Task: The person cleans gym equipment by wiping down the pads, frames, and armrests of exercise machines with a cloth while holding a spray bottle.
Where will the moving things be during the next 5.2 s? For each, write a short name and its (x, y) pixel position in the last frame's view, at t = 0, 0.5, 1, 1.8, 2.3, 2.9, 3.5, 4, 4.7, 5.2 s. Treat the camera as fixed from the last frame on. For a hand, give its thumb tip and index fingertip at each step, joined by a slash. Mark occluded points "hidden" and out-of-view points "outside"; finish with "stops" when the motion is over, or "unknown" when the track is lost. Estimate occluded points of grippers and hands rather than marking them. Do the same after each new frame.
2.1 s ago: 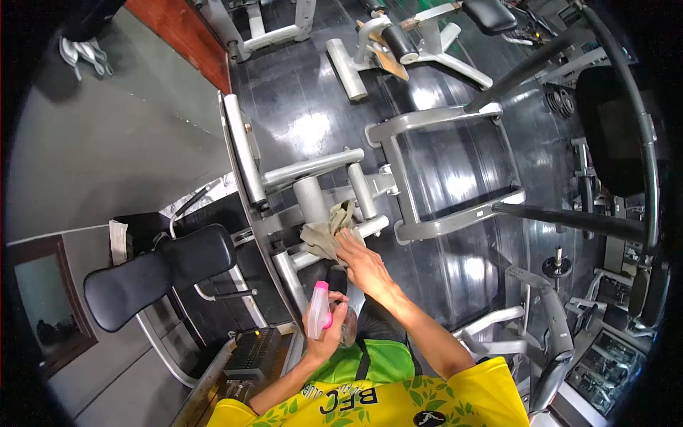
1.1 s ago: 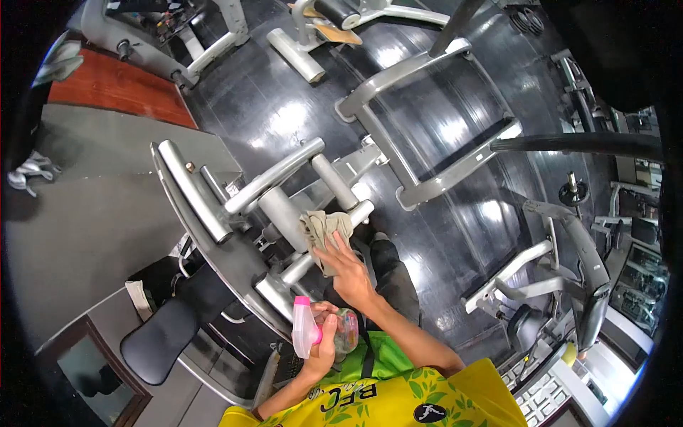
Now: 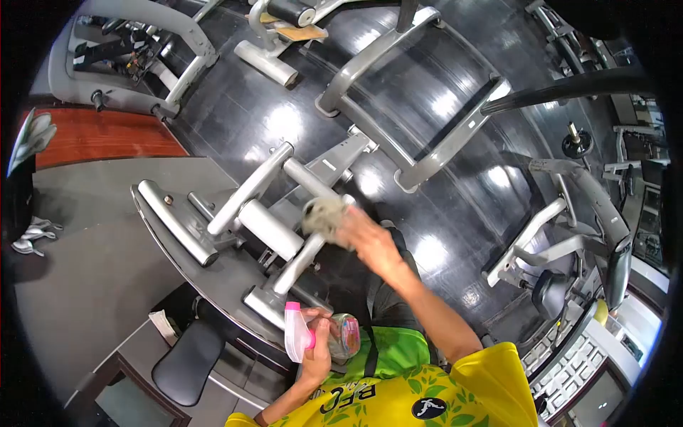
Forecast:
beige cleaning cloth: (326, 219) (327, 237) (315, 239) (324, 212) (265, 270) (366, 185) (314, 189) (255, 204) (246, 207) (264, 218)
clear spray bottle with pink nozzle: (320, 334) (322, 334) (321, 333) (323, 337) (325, 351) (328, 342) (315, 335) (306, 331) stops
left hand: (323, 322)/(314, 311) (324, 321)/(313, 311) (322, 318)/(314, 311) (322, 323)/(313, 316) (325, 340)/(317, 331) (333, 330)/(325, 321) (322, 322)/(311, 312) (313, 316)/(302, 308) (306, 319)/(295, 312) (306, 320)/(296, 312)
right hand: (358, 245)/(341, 234) (362, 250)/(345, 230) (338, 272)/(316, 262) (348, 241)/(330, 227) (310, 300)/(285, 299) (383, 190)/(371, 176) (345, 209)/(325, 204) (280, 228)/(267, 220) (258, 232)/(245, 219) (282, 226)/(282, 219)

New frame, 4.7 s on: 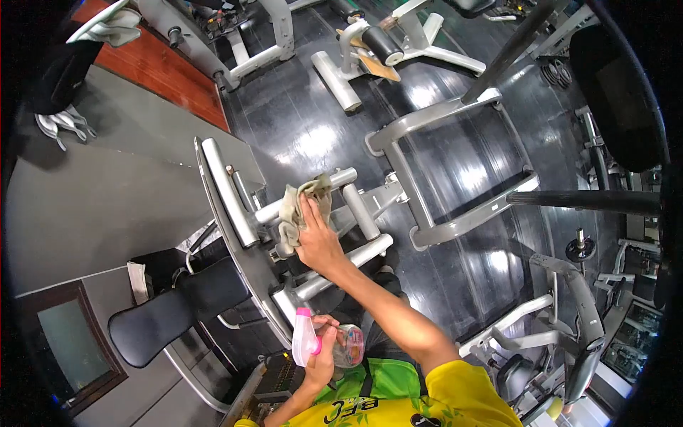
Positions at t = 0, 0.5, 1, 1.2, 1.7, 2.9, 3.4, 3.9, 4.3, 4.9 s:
beige cleaning cloth: (301, 210) (314, 227) (283, 224) (293, 226) (279, 171) (320, 196) (233, 170) (332, 257) (460, 301) (559, 289)
clear spray bottle with pink nozzle: (324, 342) (324, 342) (322, 342) (322, 344) (322, 342) (321, 341) (321, 342) (335, 347) (377, 369) (462, 348)
left hand: (332, 330)/(325, 320) (332, 331)/(324, 321) (331, 331)/(323, 321) (330, 333)/(323, 322) (332, 331)/(322, 321) (331, 331)/(322, 321) (333, 331)/(323, 322) (347, 338)/(343, 327) (398, 366)/(399, 349) (482, 336)/(484, 320)
right hand: (303, 237)/(296, 220) (327, 240)/(329, 235) (292, 255)/(292, 247) (297, 262)/(296, 259) (285, 213)/(276, 196) (320, 193)/(319, 177) (241, 207)/(225, 187) (348, 262)/(344, 249) (483, 307)/(477, 287) (563, 301)/(569, 284)

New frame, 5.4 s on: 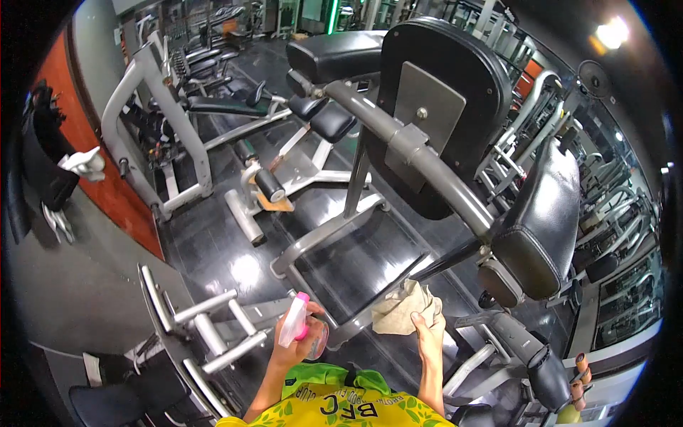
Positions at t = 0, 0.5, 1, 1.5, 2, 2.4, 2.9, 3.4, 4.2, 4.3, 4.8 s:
beige cleaning cloth: (404, 310) (399, 269) (417, 242) (440, 204) (439, 219) (436, 249) (476, 156) (398, 53) (399, 50) (403, 54) (471, 91)
clear spray bottle with pink nozzle: (302, 328) (270, 258) (291, 213) (324, 170) (314, 129) (351, 140) (345, 140) (319, 192) (312, 188) (315, 190) (306, 194)
left hand: (321, 326)/(312, 305) (295, 264)/(292, 251) (312, 220)/(309, 204) (348, 178)/(351, 161) (341, 135)/(337, 133) (376, 149)/(372, 144) (370, 150)/(370, 142) (339, 201)/(341, 196) (330, 199)/(333, 193) (332, 201)/(336, 196) (322, 205)/(326, 198)
right hand: (414, 314)/(420, 298) (411, 281)/(426, 267) (420, 257)/(428, 252) (452, 212)/(462, 195) (454, 222)/(472, 220) (467, 246)/(481, 243) (449, 167)/(468, 157) (384, 48)/(376, 30) (384, 50)/(377, 29) (384, 52)/(380, 30) (452, 105)/(443, 83)

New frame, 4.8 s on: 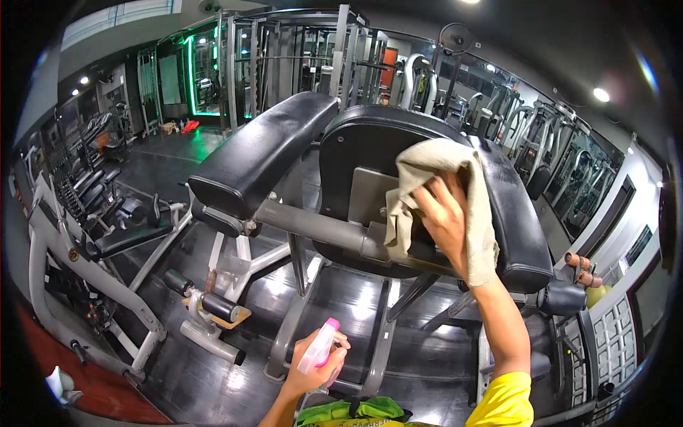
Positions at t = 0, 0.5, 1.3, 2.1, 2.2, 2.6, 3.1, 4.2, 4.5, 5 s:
beige cleaning cloth: (444, 184) (353, 144) (432, 241) (421, 230) (412, 243) (409, 257) (437, 183) (306, 156) (378, 189) (449, 211)
clear spray bottle with pink nozzle: (321, 350) (336, 351) (348, 352) (347, 352) (347, 352) (346, 361) (342, 357) (331, 353) (329, 350) (322, 352)
left hand: (344, 350)/(344, 343) (358, 350)/(358, 344) (369, 354)/(370, 345) unknown
right hand: (426, 204)/(414, 187) (326, 134)/(331, 133) (437, 246)/(449, 222) (412, 251)/(417, 220) (414, 266)/(417, 239) (431, 257)/(426, 237) (468, 194)/(469, 162) (322, 176)/(311, 161) (397, 204)/(399, 193) (462, 224)/(461, 209)

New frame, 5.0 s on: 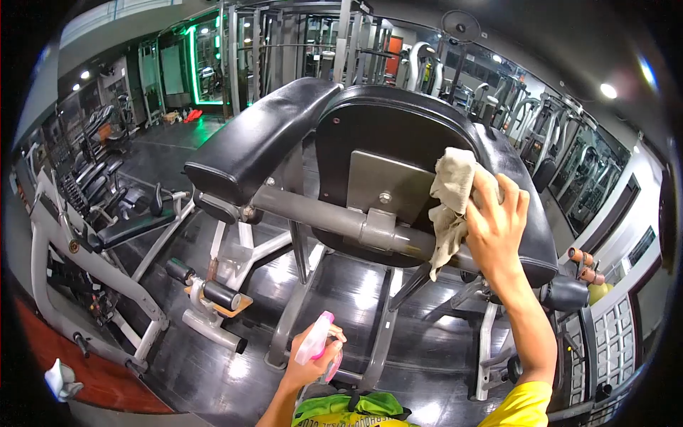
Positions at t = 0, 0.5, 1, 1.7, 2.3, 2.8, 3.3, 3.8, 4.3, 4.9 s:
beige cleaning cloth: (451, 197) (324, 128) (313, 197) (348, 201) (429, 242) (329, 198) (349, 217) (388, 234) (406, 215) (404, 244)
clear spray bottle with pink nozzle: (318, 343) (317, 343) (323, 350) (330, 348) (328, 344) (325, 345) (327, 345) (331, 342) (336, 340) (325, 342)
left hand: (339, 344)/(339, 334) (339, 345)/(337, 336) (346, 352)/(344, 343) (351, 349)/(350, 342) (350, 345)/(350, 336) (346, 345)/(346, 337) (349, 346)/(349, 338) (352, 343)/(352, 335) (357, 342)/(357, 334) (347, 344)/(346, 335)
right hand: (466, 212)/(465, 195) (345, 162)/(340, 145) (327, 217)/(327, 201) (371, 215)/(358, 190) (438, 253)/(438, 230) (350, 219)/(344, 198) (362, 241)/(359, 215) (409, 250)/(408, 227) (428, 219)/(424, 201) (429, 257)/(421, 235)

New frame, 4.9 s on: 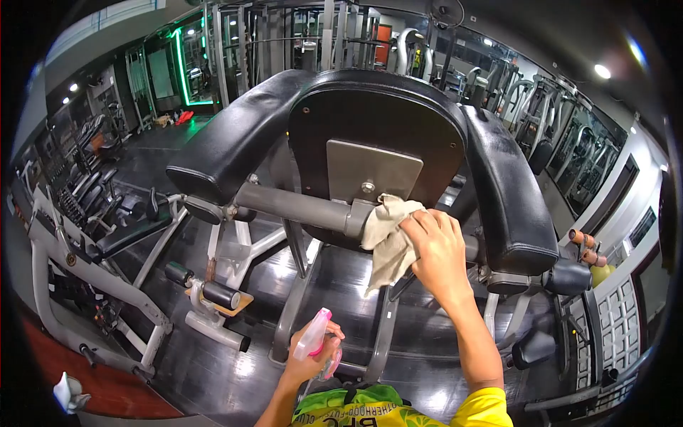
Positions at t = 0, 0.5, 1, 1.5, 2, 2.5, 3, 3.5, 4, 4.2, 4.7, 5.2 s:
beige cleaning cloth: (391, 235) (393, 227) (429, 236) (466, 271) (469, 293) (479, 280) (510, 304) (462, 238) (372, 227) (307, 209) (252, 182) (363, 215)
clear spray bottle with pink nozzle: (316, 339) (278, 321) (268, 309) (329, 319) (332, 322) (358, 332) (391, 325) (373, 330) (335, 333) (323, 336) (297, 340) (308, 335)
left hand: (338, 341)/(337, 332) (297, 310)/(295, 304) (285, 297)/(281, 296) (351, 321)/(347, 314) (352, 322)/(349, 318) (377, 333)/(374, 327) (413, 325)/(411, 322) (395, 332)/(396, 322) (359, 330)/(358, 324) (347, 332)/(345, 326) (320, 336)/(318, 330) (331, 333)/(330, 327)
right hand: (419, 248)/(408, 225) (410, 258)/(406, 237) (437, 252)/(445, 230) (473, 281)/(485, 261) (472, 305)/(484, 290) (464, 292)/(485, 282) (507, 320)/(530, 310) (452, 272)/(462, 248) (377, 257)/(368, 229) (317, 240)/(302, 214) (253, 214)/(245, 198) (386, 245)/(377, 224)

